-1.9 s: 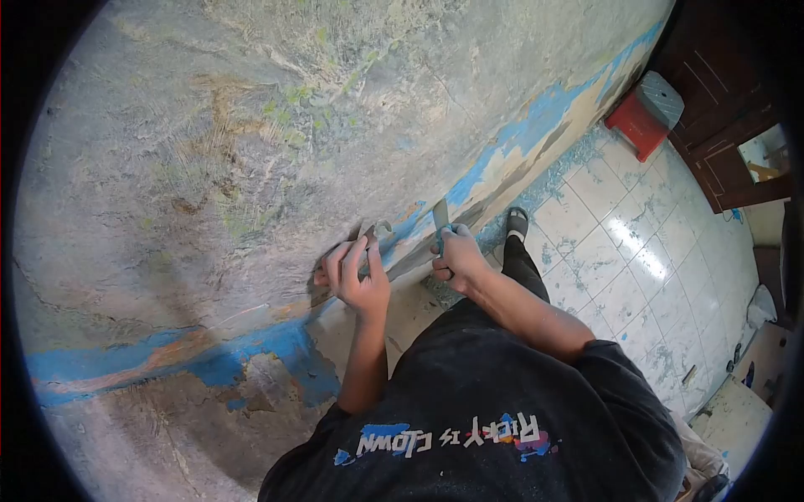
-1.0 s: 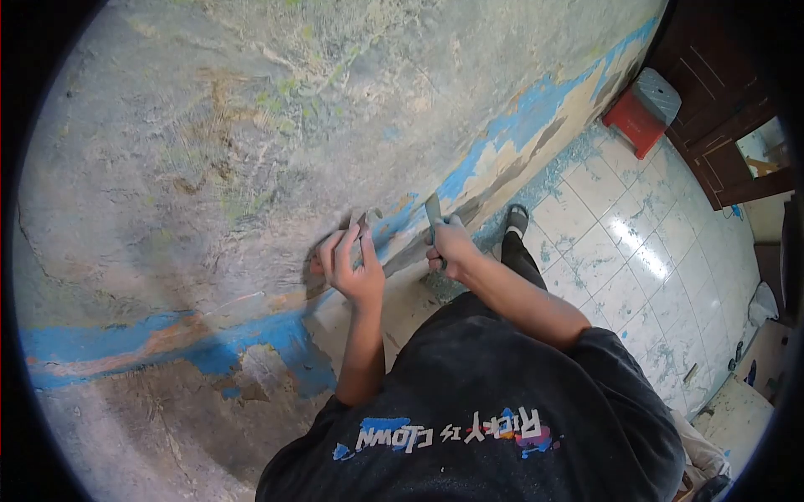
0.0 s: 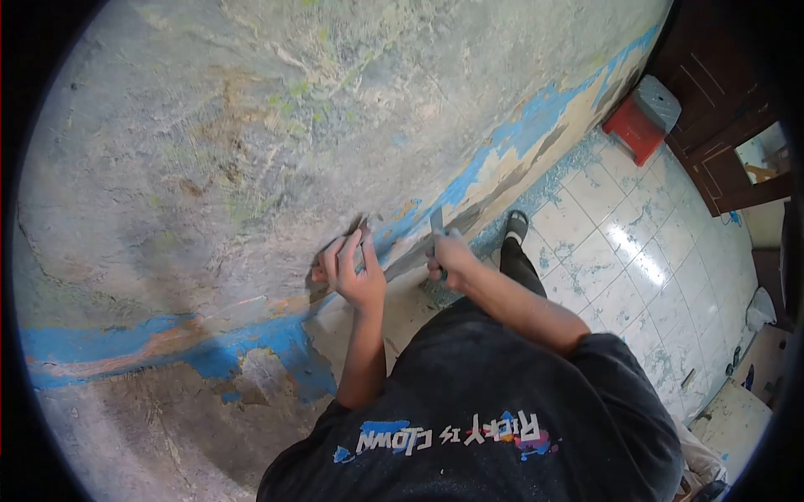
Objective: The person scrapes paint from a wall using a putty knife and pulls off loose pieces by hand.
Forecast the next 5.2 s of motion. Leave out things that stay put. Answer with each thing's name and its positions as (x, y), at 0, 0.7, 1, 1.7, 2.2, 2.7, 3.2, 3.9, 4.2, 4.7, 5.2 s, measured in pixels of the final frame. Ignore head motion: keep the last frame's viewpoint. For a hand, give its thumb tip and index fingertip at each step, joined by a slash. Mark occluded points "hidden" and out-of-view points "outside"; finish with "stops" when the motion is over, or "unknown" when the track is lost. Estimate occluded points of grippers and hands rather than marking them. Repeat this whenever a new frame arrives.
teal-handled putty knife: (438, 232) (511, 242) (537, 210) (549, 110) (521, 120) (525, 119) (525, 139) (528, 148) (527, 149) (531, 145) (534, 147)
orange-handled metal scraper: (348, 250) (350, 245) (385, 233) (432, 185) (421, 185) (418, 183) (416, 191) (425, 188) stops
left hand: (364, 236)/(359, 230) (367, 235)/(360, 230) (400, 224)/(393, 216) (444, 175)/(433, 166) (432, 175)/(423, 166) (432, 175)/(423, 168) (432, 184)/(422, 174) (437, 183)/(430, 173) (439, 185)/(432, 177) stops
right hand: (432, 227)/(432, 233) (509, 227)/(506, 231) (537, 217)/(538, 218) (565, 110)/(561, 106) (536, 119)/(536, 114) (541, 120)/(541, 116) (542, 144)/(539, 137) (544, 154)/(540, 147) stops

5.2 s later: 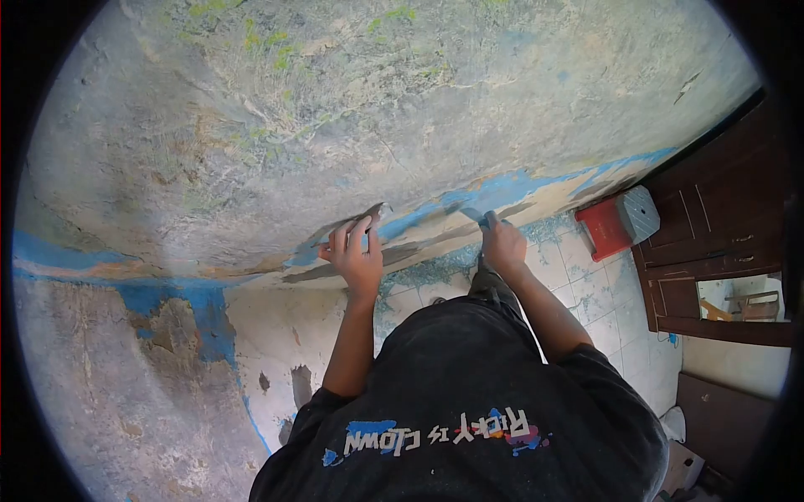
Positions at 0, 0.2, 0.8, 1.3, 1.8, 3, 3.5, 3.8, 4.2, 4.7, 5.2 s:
teal-handled putty knife: (480, 220) (478, 223) (481, 221) (481, 218) (485, 219) (484, 222) (478, 220) (472, 223) (472, 220) (471, 224) (464, 225)
right hand: (484, 227)/(490, 222) (481, 231)/(487, 226) (484, 227)/(490, 225) (484, 228)/(490, 224) (489, 227)/(492, 221) (486, 226)/(494, 225) (479, 224)/(486, 221) (476, 230)/(481, 222) (478, 228)/(481, 217) (475, 234)/(479, 223) (469, 233)/(472, 221)

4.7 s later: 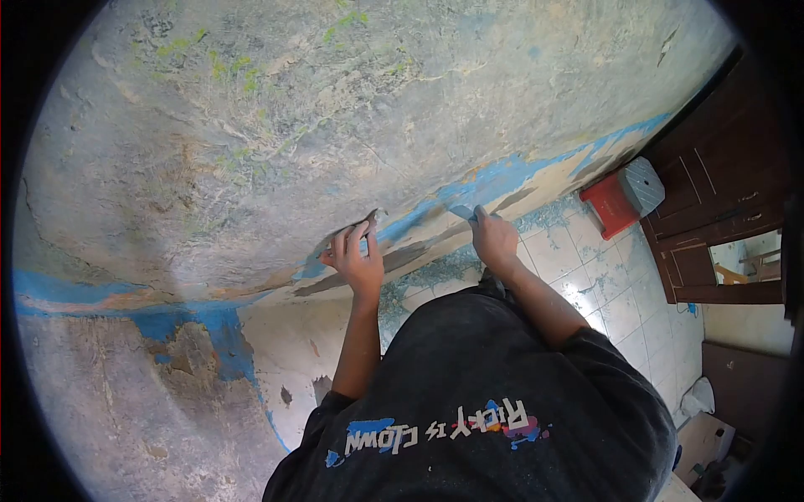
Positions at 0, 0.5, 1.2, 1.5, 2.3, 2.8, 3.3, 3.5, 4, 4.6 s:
teal-handled putty knife: (471, 216) (464, 218) (474, 212) (475, 211) (485, 212) (496, 208) (489, 212) (486, 212) (489, 216) (480, 225)
orange-handled metal scraper: (356, 235) (357, 236) (357, 236) (357, 236) (367, 235) (379, 236) (391, 241) (389, 242) (388, 240) (368, 231)
left hand: (371, 230)/(367, 223) (373, 233)/(368, 225) (372, 234)/(367, 228) (371, 235)/(367, 228) (381, 228)/(375, 220) (392, 232)/(387, 223) (405, 238)/(403, 228) (404, 238)/(403, 228) (401, 236)/(402, 224) (379, 225)/(385, 219)
right hand: (476, 225)/(479, 214) (470, 225)/(472, 213) (477, 221)/(483, 209) (477, 218)/(485, 207) (487, 214)/(495, 202) (502, 214)/(508, 210) (496, 218)/(500, 215) (491, 219)/(497, 214) (496, 224)/(501, 220) (480, 222)/(479, 223)

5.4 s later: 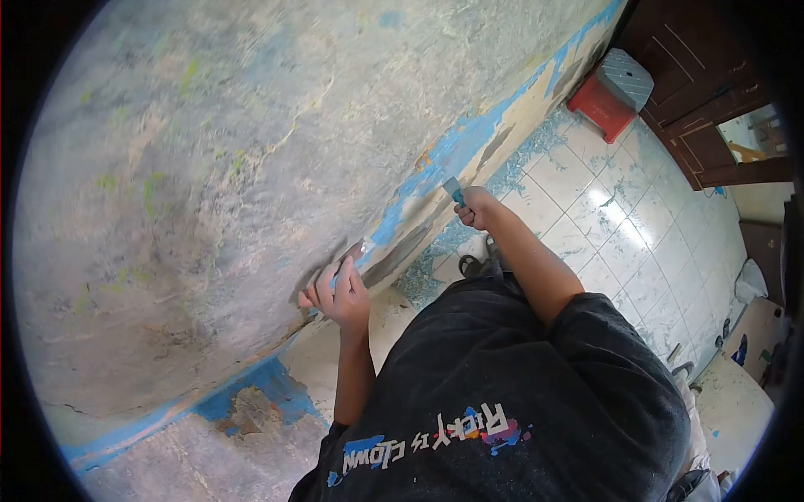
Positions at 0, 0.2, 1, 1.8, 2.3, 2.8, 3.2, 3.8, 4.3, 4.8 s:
orange-handled metal scraper: (335, 274) (339, 267) (339, 246) (342, 240) (341, 244) (344, 241) stops
left hand: (348, 264)/(350, 260) (349, 258)/(353, 252) (345, 241)/(349, 236) (352, 238)/(351, 230) (351, 240)/(354, 233) (354, 236)/(356, 232) (351, 240)/(351, 230) (353, 236)/(353, 228) stops

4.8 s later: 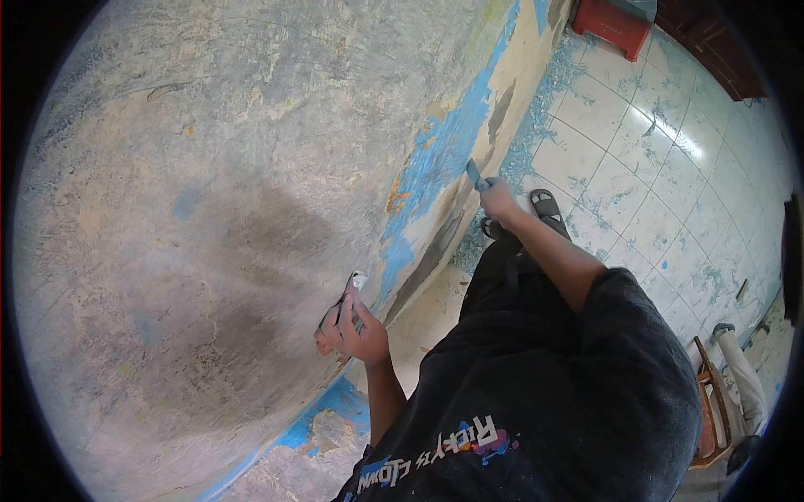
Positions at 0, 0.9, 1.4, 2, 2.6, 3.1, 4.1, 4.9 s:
teal-handled putty knife: (479, 182) (479, 180) (481, 177) (481, 177) (483, 172) (480, 175) (487, 168) (485, 165)
right hand: (478, 183)/(477, 193) (478, 182)/(479, 191) (481, 178)/(480, 189) (480, 176)/(482, 189) (480, 171)/(481, 181) (481, 172)/(481, 183) (486, 170)/(487, 179) (484, 163)/(485, 174)

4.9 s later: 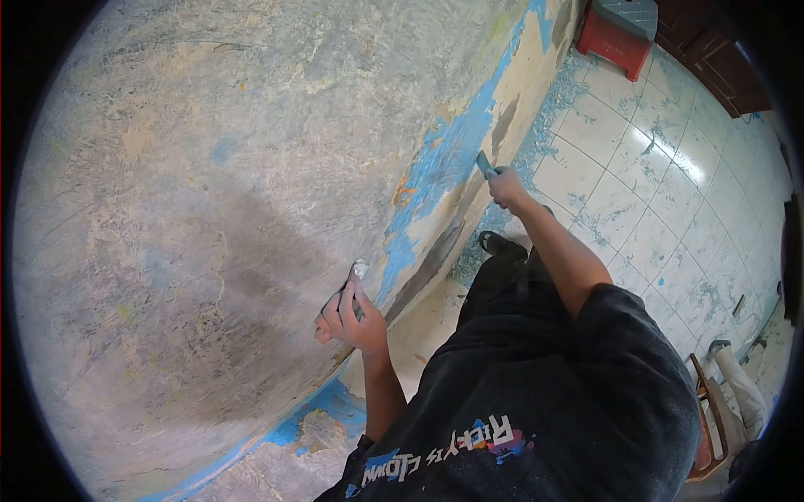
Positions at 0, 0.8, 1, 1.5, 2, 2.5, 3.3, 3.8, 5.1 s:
teal-handled putty knife: (487, 172) (485, 172) (487, 172) (491, 168) (489, 166) (485, 167) (491, 163) (486, 176) (412, 279)
orange-handled metal scraper: (344, 297) (345, 297) (345, 296) (345, 298) (344, 298) (344, 299) (344, 299) (345, 299) (327, 362)
left hand: (354, 288)/(353, 283) (356, 287)/(355, 286) (355, 286)/(354, 285) (357, 285)/(356, 284) (354, 289)/(351, 283) (355, 289)/(354, 285) (353, 291)/(350, 284) (356, 289)/(353, 284) (333, 352)/(327, 355)
right hand: (486, 170)/(486, 181) (485, 170)/(486, 180) (486, 170)/(486, 180) (488, 169)/(491, 182) (490, 165)/(491, 177) (482, 169)/(485, 183) (488, 164)/(489, 175) (484, 177)/(487, 186) (410, 282)/(413, 283)

